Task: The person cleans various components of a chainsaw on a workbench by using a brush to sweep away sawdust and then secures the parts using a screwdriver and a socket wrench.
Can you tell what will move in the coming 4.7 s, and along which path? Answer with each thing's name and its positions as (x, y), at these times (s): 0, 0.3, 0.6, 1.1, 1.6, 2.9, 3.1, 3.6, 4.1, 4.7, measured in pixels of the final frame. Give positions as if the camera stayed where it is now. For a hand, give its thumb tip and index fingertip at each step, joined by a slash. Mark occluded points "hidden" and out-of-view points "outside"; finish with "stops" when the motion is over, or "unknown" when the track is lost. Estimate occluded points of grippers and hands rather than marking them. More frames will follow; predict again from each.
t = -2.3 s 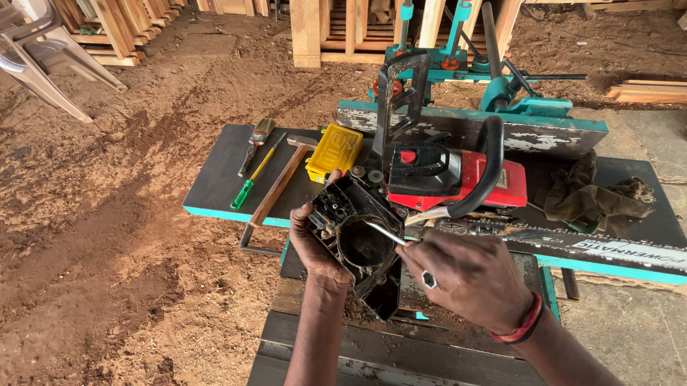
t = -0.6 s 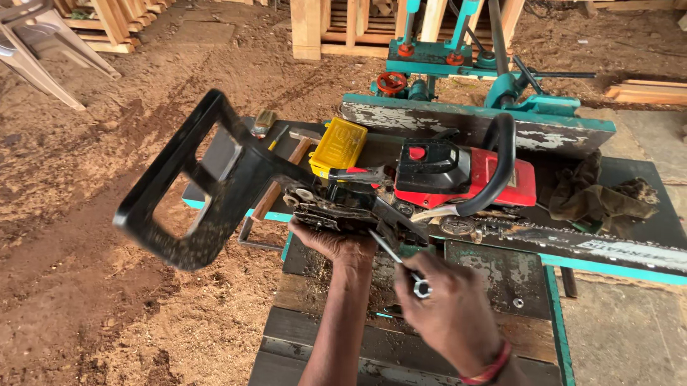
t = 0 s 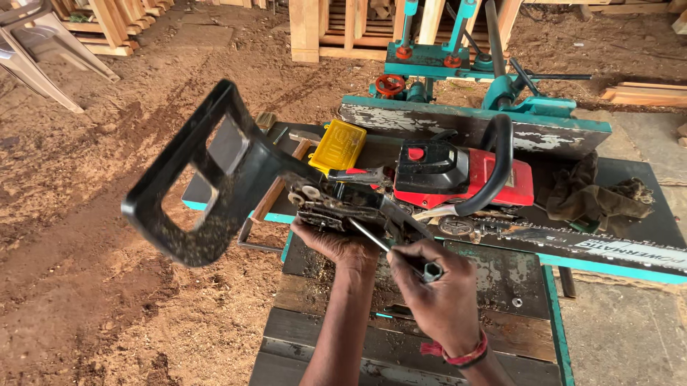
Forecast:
black chainsaw clutch cover with hand guard: (331, 206) (331, 205) (345, 197) (350, 196) (349, 195) (365, 202) (365, 205) (359, 208) (354, 199) (345, 193)
steel T-shaped socket wrench screwdriver: (389, 249) (398, 256) (392, 247) (404, 244) (416, 249) (420, 234) (406, 239) (431, 235) (424, 237) (417, 257)
left hand: (291, 221)/(323, 189) (291, 222)/(318, 188) (300, 209)/(322, 185) (302, 207)/(330, 183) (298, 206)/(324, 187) (310, 194)/(332, 192) (314, 196)/(334, 192) (309, 186)/(328, 191) (315, 194)/(326, 220) (299, 195)/(309, 227)
right hand: (397, 257)/(398, 255) (402, 269)/(406, 265) (396, 256)/(400, 256) (412, 253)/(414, 252) (428, 254)/(427, 257) (426, 247)/(434, 244) (410, 248)/(415, 246) (443, 238)/(445, 236) (433, 239)/(435, 239) (425, 260)/(427, 262)

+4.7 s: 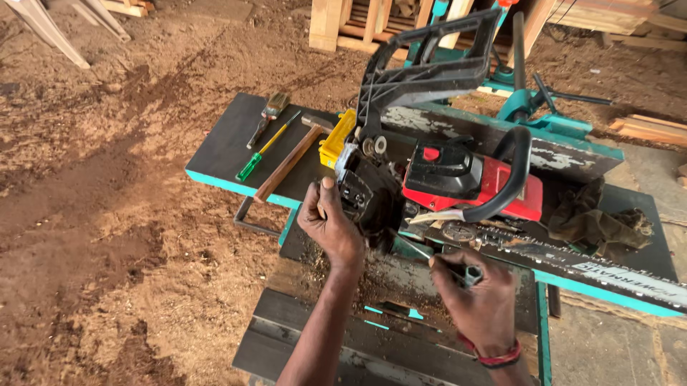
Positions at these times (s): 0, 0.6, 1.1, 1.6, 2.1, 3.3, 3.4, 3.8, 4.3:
black chainsaw clutch cover with hand guard: (370, 184) (373, 199) (373, 199) (383, 211) (380, 218) (386, 213) (386, 211) (390, 214) (387, 217)
steel T-shaped socket wrench screwdriver: (432, 257) (422, 215) (418, 208) (445, 212) (429, 227) (448, 219) (449, 220) (444, 214) (442, 221)
left hand: (324, 180)/(328, 214) (317, 187)/(333, 214) (342, 188)/(342, 220) (357, 191)/(345, 226) (349, 187)/(349, 223) (359, 184)/(360, 215) (358, 183)/(355, 217) (370, 184)/(355, 224) (358, 188)/(358, 219)
right hand: (440, 261)/(441, 263) (433, 232)/(428, 218) (429, 223)/(425, 214) (458, 223)/(449, 214) (451, 246)/(438, 234) (460, 228)/(450, 227) (471, 234)/(458, 226) (470, 234)/(455, 219) (455, 236)/(444, 231)

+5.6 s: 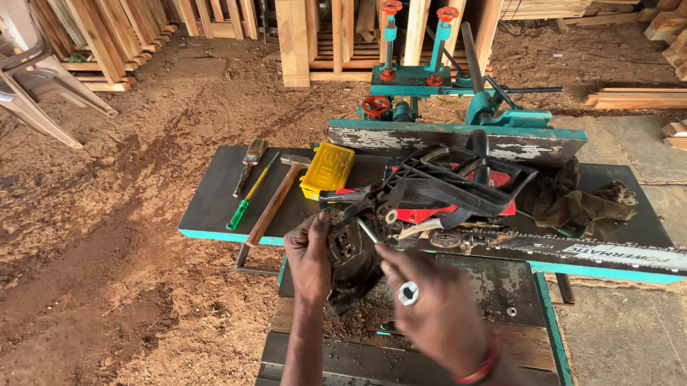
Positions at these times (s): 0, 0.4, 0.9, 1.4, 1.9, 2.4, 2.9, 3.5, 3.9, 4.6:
black chainsaw clutch cover with hand guard: (354, 231) (352, 231) (350, 238) (357, 244) (366, 303) (379, 299) (359, 321) (346, 317) (315, 282) (308, 287)
steel T-shaped socket wrench screwdriver: (378, 244) (376, 241) (392, 249) (452, 300) (478, 328) (477, 323) (490, 317) (473, 307) (426, 289) (451, 265)
left hand: (321, 219)/(325, 249) (326, 219)/(331, 248) (321, 218)/(319, 251) (343, 254)/(319, 272) (356, 363)/(345, 323) (383, 329)/(379, 295) (350, 340)/(365, 302) (345, 336)/(351, 307) (330, 313)/(324, 283) (290, 288)/(291, 252)
right hand: (388, 271)/(383, 249) (389, 278)/(377, 248) (397, 268)/(387, 253) (471, 329)/(453, 304) (478, 349)/(474, 338) (480, 350)/(468, 338) (486, 337)/(481, 329) (469, 331)/(465, 319) (434, 320)/(422, 302) (480, 298)/(456, 271)

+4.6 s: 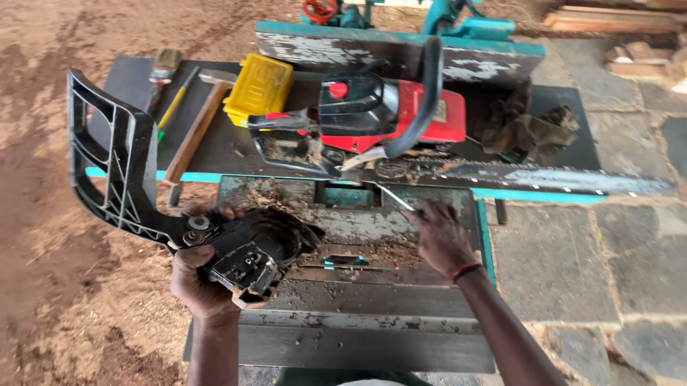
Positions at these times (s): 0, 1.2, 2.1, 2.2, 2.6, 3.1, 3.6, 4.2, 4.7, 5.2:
black chainsaw clutch cover with hand guard: (231, 247) (206, 239) (149, 233) (158, 228) (187, 235) (173, 239) (179, 240) (139, 245) (128, 255) (139, 250)
paint brush: (160, 77) (160, 77) (362, 201) (443, 226) (489, 282) (444, 247) (361, 236) (345, 190) (281, 161) (296, 155)
left hand: (206, 250)/(206, 207) (165, 233)/(199, 206) (114, 220)/(154, 199) (121, 215)/(161, 195) (149, 222)/(190, 202) (127, 229)/(170, 206) (139, 228)/(182, 202) (97, 236)/(138, 203) (93, 244)/(131, 211) (104, 243)/(140, 209)
right hand: (429, 238)/(407, 211) (211, 117)/(202, 112) (401, 180)/(412, 171) (459, 216)/(475, 210) (475, 274)/(482, 270) (431, 248)/(438, 247) (384, 233)/(371, 224) (336, 197)/(330, 187) (279, 169)/(271, 157) (298, 153)/(290, 144)

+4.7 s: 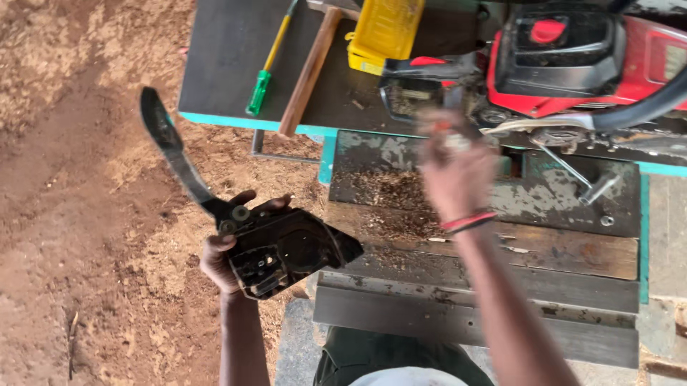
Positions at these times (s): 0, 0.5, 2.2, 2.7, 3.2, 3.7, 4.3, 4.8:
black chainsaw clutch cover with hand guard: (266, 244) (282, 242) (284, 250) (291, 257) (290, 263) (283, 270) (266, 269) (268, 211)
paint brush: (445, 131) (453, 118) (344, 169) (341, 200) (392, 221) (324, 201) (334, 166) (523, 266)
left hand: (231, 236)/(256, 190) (246, 237)/(270, 191) (243, 236)/(278, 181) (253, 238)/(294, 190) (253, 246)/(297, 195) (247, 250)/(292, 203) (227, 257)/(267, 204) (226, 200)/(253, 160)
right hand: (433, 137)/(425, 122) (449, 112)/(438, 99) (346, 172)/(342, 164) (350, 200)/(350, 193) (380, 225)/(378, 223) (325, 199)/(322, 199) (343, 167)/(339, 155) (491, 256)/(497, 248)

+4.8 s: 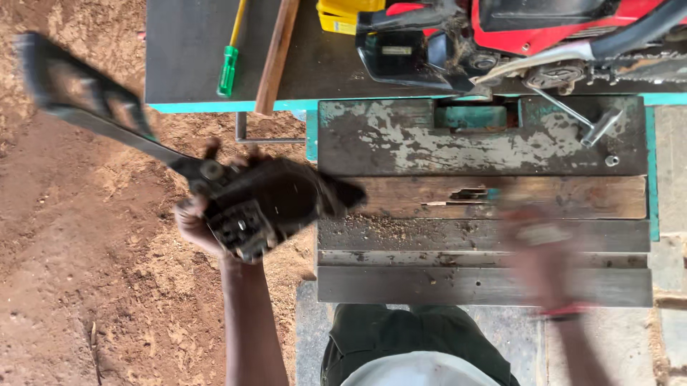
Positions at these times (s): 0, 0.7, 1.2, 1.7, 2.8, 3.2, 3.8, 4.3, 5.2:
black chainsaw clutch cover with hand guard: (249, 198) (338, 155) (355, 164) (385, 165) (366, 173) (414, 178) (455, 151) (480, 173) (509, 180)
paint brush: (531, 225) (645, 270) (475, 291) (355, 330) (426, 246) (634, 243) (524, 185) (565, 113) (429, 168)
left hand: (200, 192)/(225, 145) (294, 144)/(296, 107) (315, 156)/(327, 115) (342, 157)/(348, 121) (322, 173)/(337, 157) (377, 164)/(365, 153) (426, 134)/(456, 121) (406, 139)/(400, 114) (391, 78)/(393, 73)
right hand: (495, 219)/(502, 210) (570, 300)/(570, 283) (474, 302)/(495, 286) (360, 349)/(358, 329) (453, 266)/(454, 248) (636, 252)/(635, 234) (542, 174)/(541, 157) (534, 124)/(536, 109) (422, 173)/(428, 162)

